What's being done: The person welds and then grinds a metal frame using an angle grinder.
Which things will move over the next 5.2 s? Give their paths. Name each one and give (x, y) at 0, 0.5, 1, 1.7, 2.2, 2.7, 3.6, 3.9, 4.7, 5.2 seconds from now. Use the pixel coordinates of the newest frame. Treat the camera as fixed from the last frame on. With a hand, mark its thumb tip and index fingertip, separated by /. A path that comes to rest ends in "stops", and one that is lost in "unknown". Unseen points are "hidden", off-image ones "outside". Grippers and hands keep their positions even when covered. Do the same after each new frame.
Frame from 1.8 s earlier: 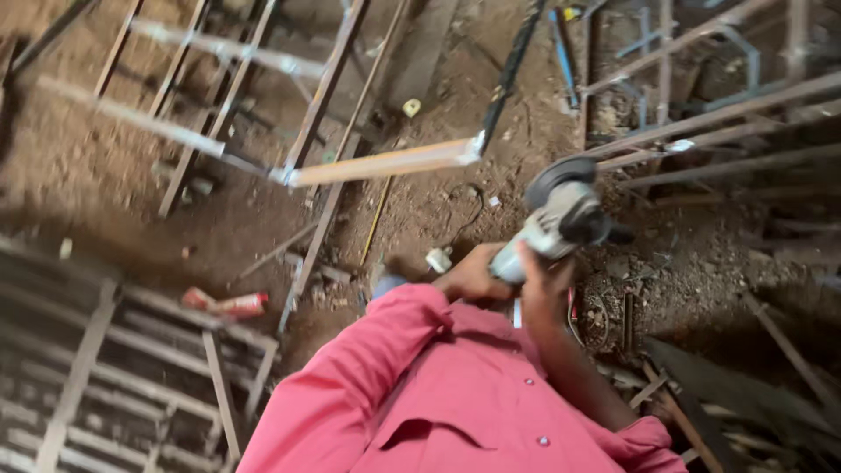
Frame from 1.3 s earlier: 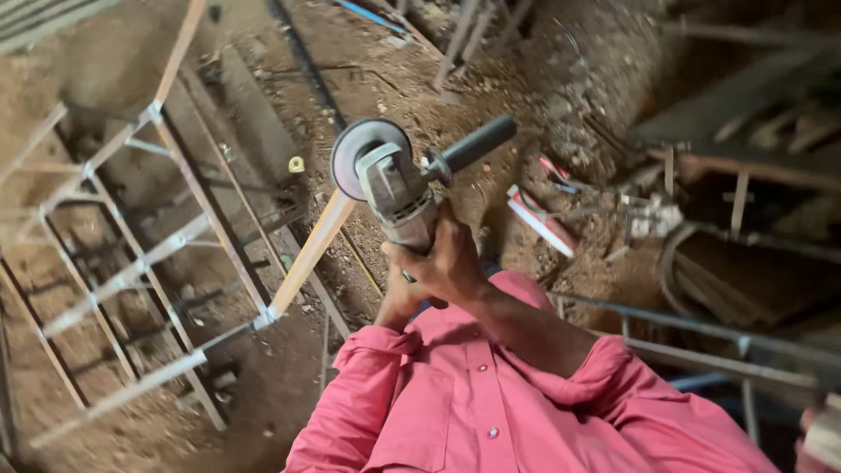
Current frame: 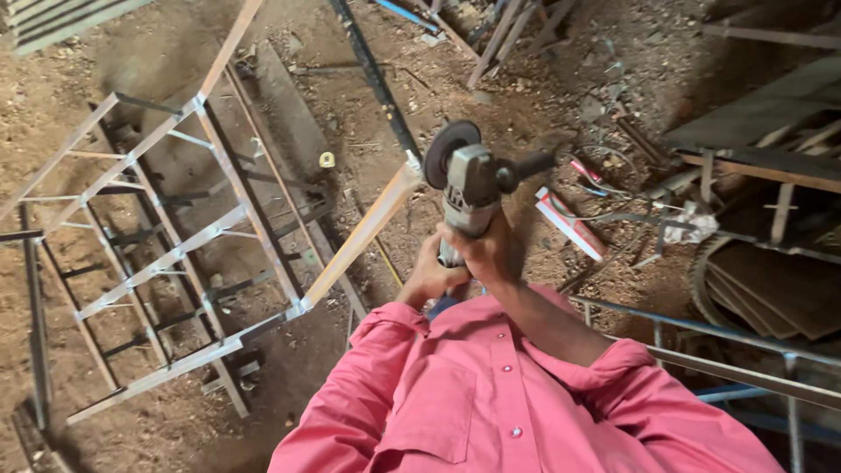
grey angle grinder: (468, 197) (453, 220) (455, 216) (443, 211) (432, 206) (432, 213) (429, 214) (435, 210) (427, 199) (432, 169)
left hand: (469, 269)/(470, 237) (442, 281)/(438, 256) (451, 278)/(448, 257) (475, 271)/(433, 254) (472, 273)/(462, 249) (451, 260)/(414, 242) (449, 259)/(415, 253) (451, 268)/(424, 243) (426, 264)/(409, 225) (439, 236)/(413, 195)
right hand: (439, 229)/(454, 201) (434, 246)/(436, 233) (436, 237)/(442, 229) (446, 214)/(426, 217) (418, 234)/(434, 207) (429, 215)/(418, 214) (429, 218)/(413, 219) (426, 227)/(418, 218) (414, 216)/(413, 212) (433, 182)/(419, 183)

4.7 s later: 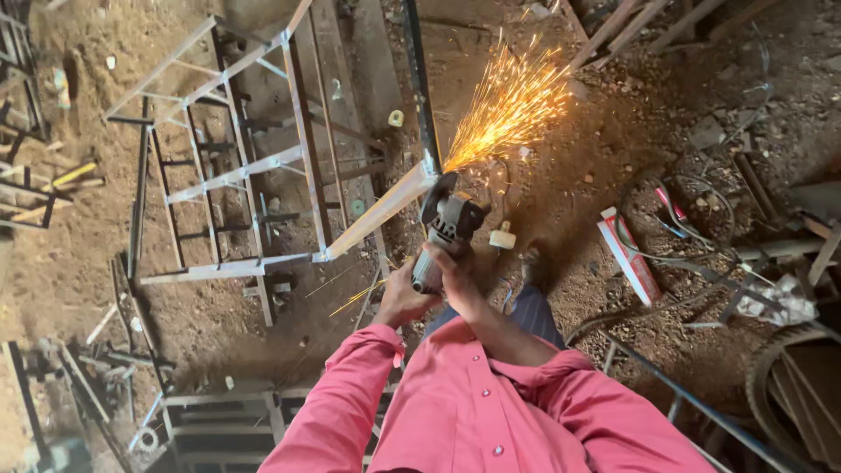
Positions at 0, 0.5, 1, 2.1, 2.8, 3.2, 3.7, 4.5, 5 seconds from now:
grey angle grinder: (445, 231) (451, 204) (460, 204) (483, 219) (467, 210) (473, 198) (461, 197) (452, 200) (456, 206)
left hand: (437, 297)/(427, 254) (450, 273)/(432, 227) (462, 272)/(436, 219) (478, 291)/(458, 249) (455, 269)/(443, 235) (451, 262)/(442, 216) (460, 270)/(455, 248) (468, 263)/(443, 236) (474, 265)/(445, 244)
right hand: (430, 248)/(431, 243) (451, 217)/(439, 215) (461, 226)/(443, 209) (478, 227)/(466, 211) (448, 225)/(450, 215) (452, 212)/(456, 204) (439, 215)/(454, 198) (448, 206)/(437, 204) (447, 210)/(442, 207)

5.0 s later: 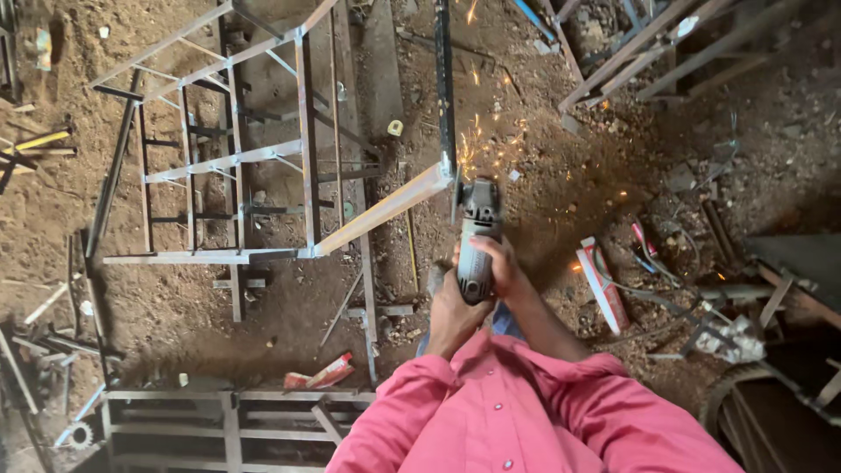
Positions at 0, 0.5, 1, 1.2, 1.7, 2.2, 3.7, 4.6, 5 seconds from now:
grey angle grinder: (478, 236) (484, 229) (518, 211) (536, 170) (527, 137) (530, 190) (521, 187) (530, 229) (529, 221)
left hand: (492, 298)/(460, 272) (503, 306)/(480, 275) (526, 278)/(529, 261) (542, 187)/(576, 199) (526, 149)/(570, 142) (529, 209)/(569, 207) (526, 213)/(555, 227) (508, 285)/(504, 251) (508, 278)/(502, 242)
right hand: (471, 240)/(463, 235) (473, 249)/(469, 238) (501, 233)/(511, 216) (532, 196)/(565, 165) (529, 147)/(546, 125) (539, 207)/(557, 189) (522, 212)/(552, 196) (515, 240)/(524, 227) (511, 238)/(518, 225)

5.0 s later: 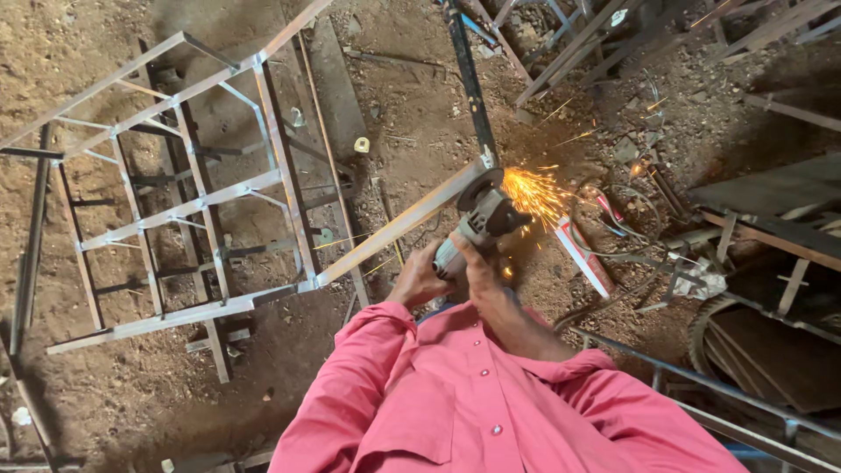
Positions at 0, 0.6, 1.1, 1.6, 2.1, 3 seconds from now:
grey angle grinder: (476, 226) (463, 219) (450, 208) (445, 205) (452, 206) (457, 207)
left hand: (455, 284)/(449, 248) (450, 280)/(441, 241) (445, 276)/(448, 251) (441, 276)/(446, 252) (430, 269)/(428, 230) (458, 279)/(445, 242)
right hand: (458, 243)/(465, 230) (445, 234)/(454, 224) (426, 225)/(455, 216) (419, 223)/(463, 206) (439, 223)/(452, 209) (438, 224)/(451, 211)

